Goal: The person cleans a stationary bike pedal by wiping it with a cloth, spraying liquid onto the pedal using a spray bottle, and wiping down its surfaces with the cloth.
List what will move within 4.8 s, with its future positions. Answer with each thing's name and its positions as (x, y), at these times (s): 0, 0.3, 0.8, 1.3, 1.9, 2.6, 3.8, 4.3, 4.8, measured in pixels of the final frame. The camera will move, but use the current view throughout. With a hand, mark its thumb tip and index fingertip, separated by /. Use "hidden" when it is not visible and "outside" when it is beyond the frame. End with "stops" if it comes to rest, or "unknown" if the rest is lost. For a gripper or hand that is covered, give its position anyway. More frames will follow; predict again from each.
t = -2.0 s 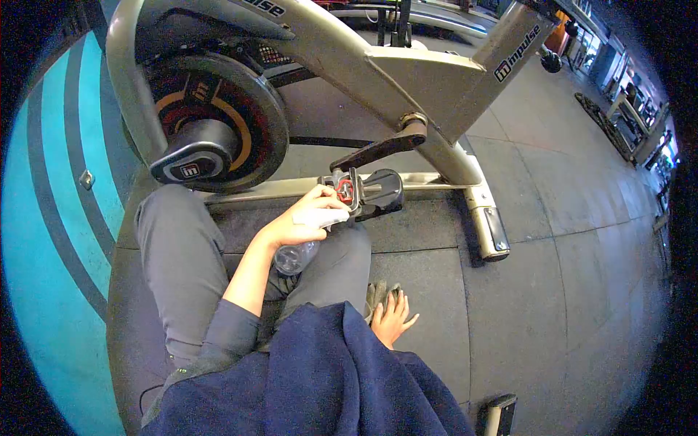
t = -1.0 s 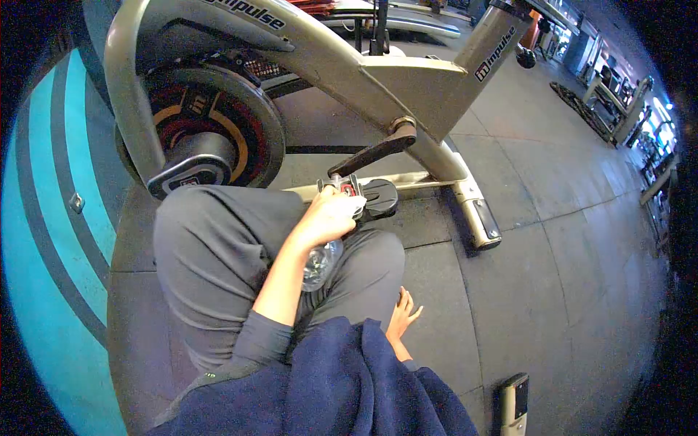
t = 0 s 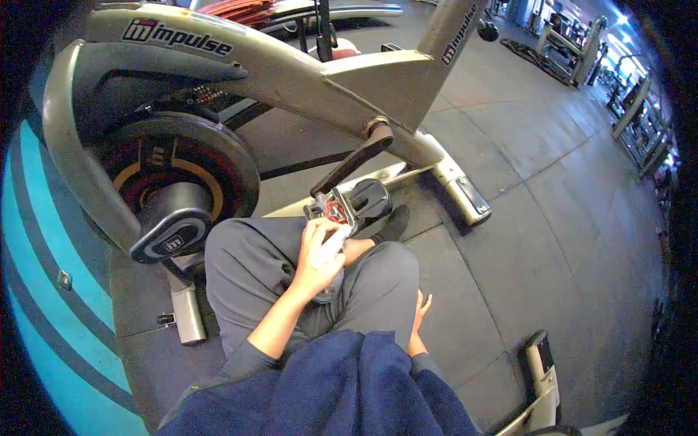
clear spray bottle with white trigger head: (330, 272) (318, 269) (312, 262) (309, 266) (311, 265) (302, 243) (288, 242) (279, 238) (277, 240)
gray cloth: hidden hidden (458, 291) (431, 257) (474, 263) (384, 265) (380, 266) (360, 266) (348, 232)
metal bike pedal with black toe cage: (340, 209) (330, 213) (328, 213) (328, 213) (324, 213) (318, 208) stops
left hand: (339, 256)/(341, 228) (328, 270)/(337, 244) (320, 267)/(331, 242) (315, 276)/(330, 252) (317, 273)/(332, 247) (307, 253)/(320, 235) (296, 243)/(300, 214) (286, 240)/(291, 215) (286, 243)/(291, 217)
right hand: (398, 302)/(406, 287) (400, 299)/(409, 285) (502, 284)/(497, 271) (441, 245)/(449, 245) (506, 268)/(498, 251) (370, 276)/(374, 269) (362, 292)/(367, 282) (354, 271)/(354, 267) (322, 234)/(346, 212)

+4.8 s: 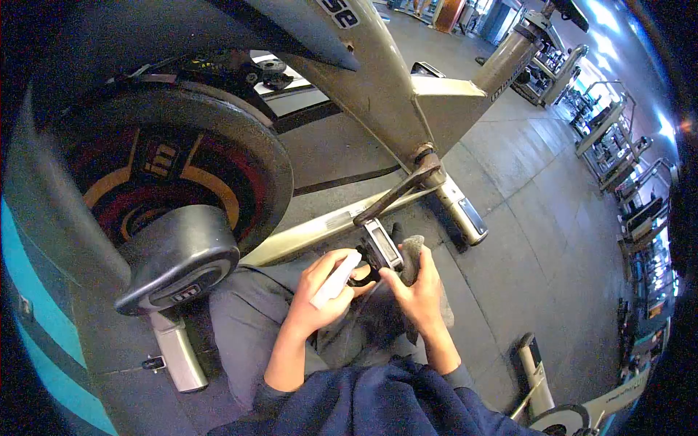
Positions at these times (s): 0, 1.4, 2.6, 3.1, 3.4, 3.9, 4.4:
clear spray bottle with white trigger head: (335, 281) (354, 298) (349, 305) (369, 320) (374, 309) stops
gray cloth: (413, 267) (418, 275) (417, 257) (403, 279) stops
metal bike pedal with black toe cage: (378, 246) (377, 250) (374, 253) stops
left hand: (346, 283)/(353, 254) (366, 301)/(355, 260) (356, 314)/(363, 267) (374, 324)/(395, 284) (379, 324)/(382, 267) (385, 317)/(385, 266) (382, 319)/(396, 278)
right hand: (383, 271)/(407, 246) (397, 259)/(406, 246) (401, 265)/(414, 241) (390, 241)/(392, 229) (392, 241)/(394, 230) (397, 247)/(398, 236) (403, 262)/(406, 251)

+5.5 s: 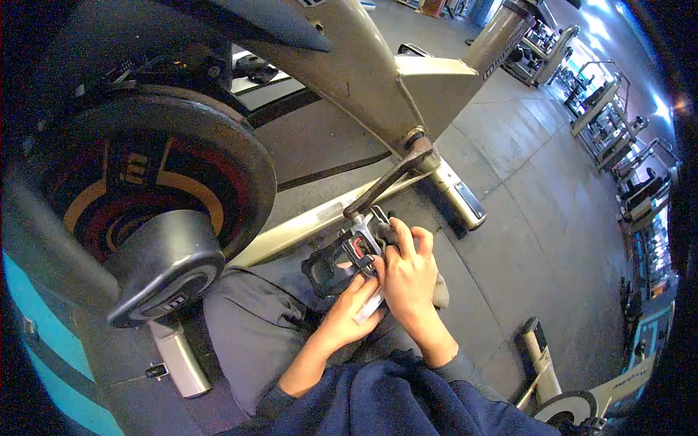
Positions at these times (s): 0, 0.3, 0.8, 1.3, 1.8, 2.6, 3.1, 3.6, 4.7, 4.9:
gray cloth: (435, 286) (438, 287) (437, 290) (390, 227) (439, 288) (390, 228) (438, 282) (417, 294) (443, 291) (442, 290)

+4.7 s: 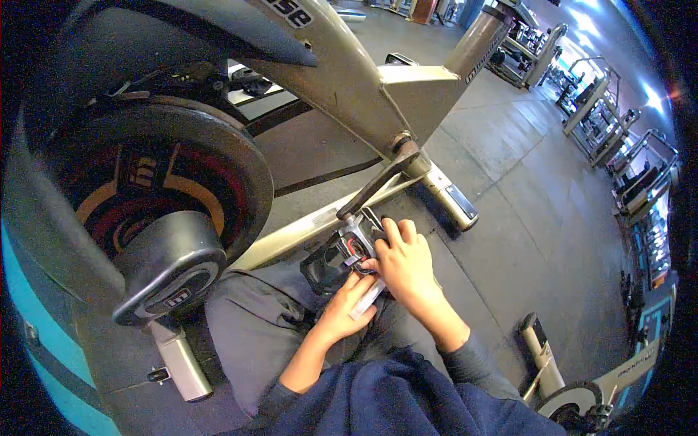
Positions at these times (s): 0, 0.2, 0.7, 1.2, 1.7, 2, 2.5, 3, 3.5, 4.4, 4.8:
gray cloth: (434, 286) (433, 284) (433, 282) (431, 286) (429, 280) (431, 280) (424, 276) stops
right hand: (366, 265)/(383, 253) (366, 265)/(384, 253) (367, 264)/(382, 250) (371, 266)/(377, 257) (362, 254)/(365, 234) (364, 252)/(369, 233) (350, 244)/(366, 235) (356, 244)/(367, 237) (355, 240)/(367, 228) (358, 246)/(357, 234) (360, 239)/(370, 230)

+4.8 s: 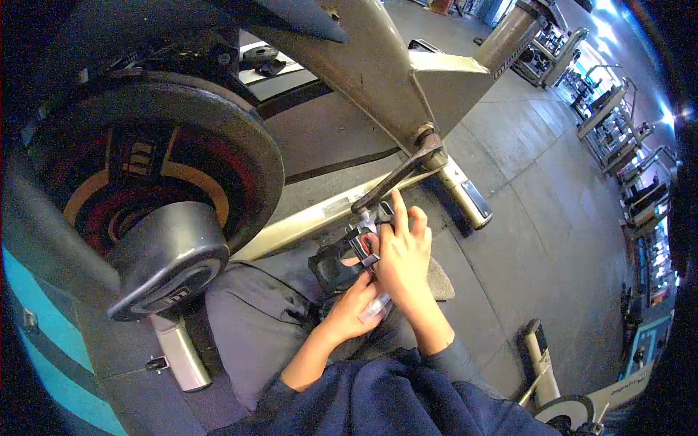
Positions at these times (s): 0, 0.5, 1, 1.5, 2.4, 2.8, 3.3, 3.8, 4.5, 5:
right hand: (375, 237)/(386, 227) (370, 240)/(382, 236) (374, 243)/(380, 229) (374, 242)/(382, 229) (375, 248)/(381, 225) (386, 257)/(388, 238) (362, 246)/(380, 229) (371, 230)/(382, 228) (367, 233)/(385, 230) (367, 238)/(381, 235)

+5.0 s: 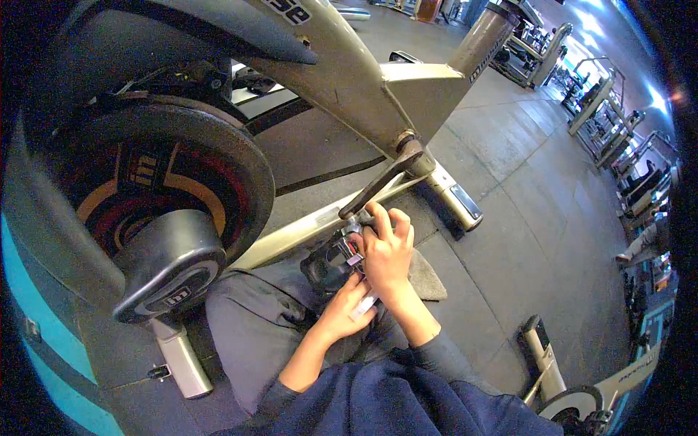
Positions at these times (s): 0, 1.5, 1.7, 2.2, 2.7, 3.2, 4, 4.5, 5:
gray cloth: (425, 278) (427, 279) (426, 280) (428, 280) (428, 281) (434, 285) (435, 283) (432, 281) (394, 265)
right hand: (354, 241)/(368, 237) (355, 234)/(369, 233) (355, 237)/(367, 234) (355, 236)/(371, 232) (355, 237)/(369, 234) (371, 256)/(380, 253) (367, 259)/(379, 251) (363, 253)/(375, 250) (396, 258)/(395, 254)

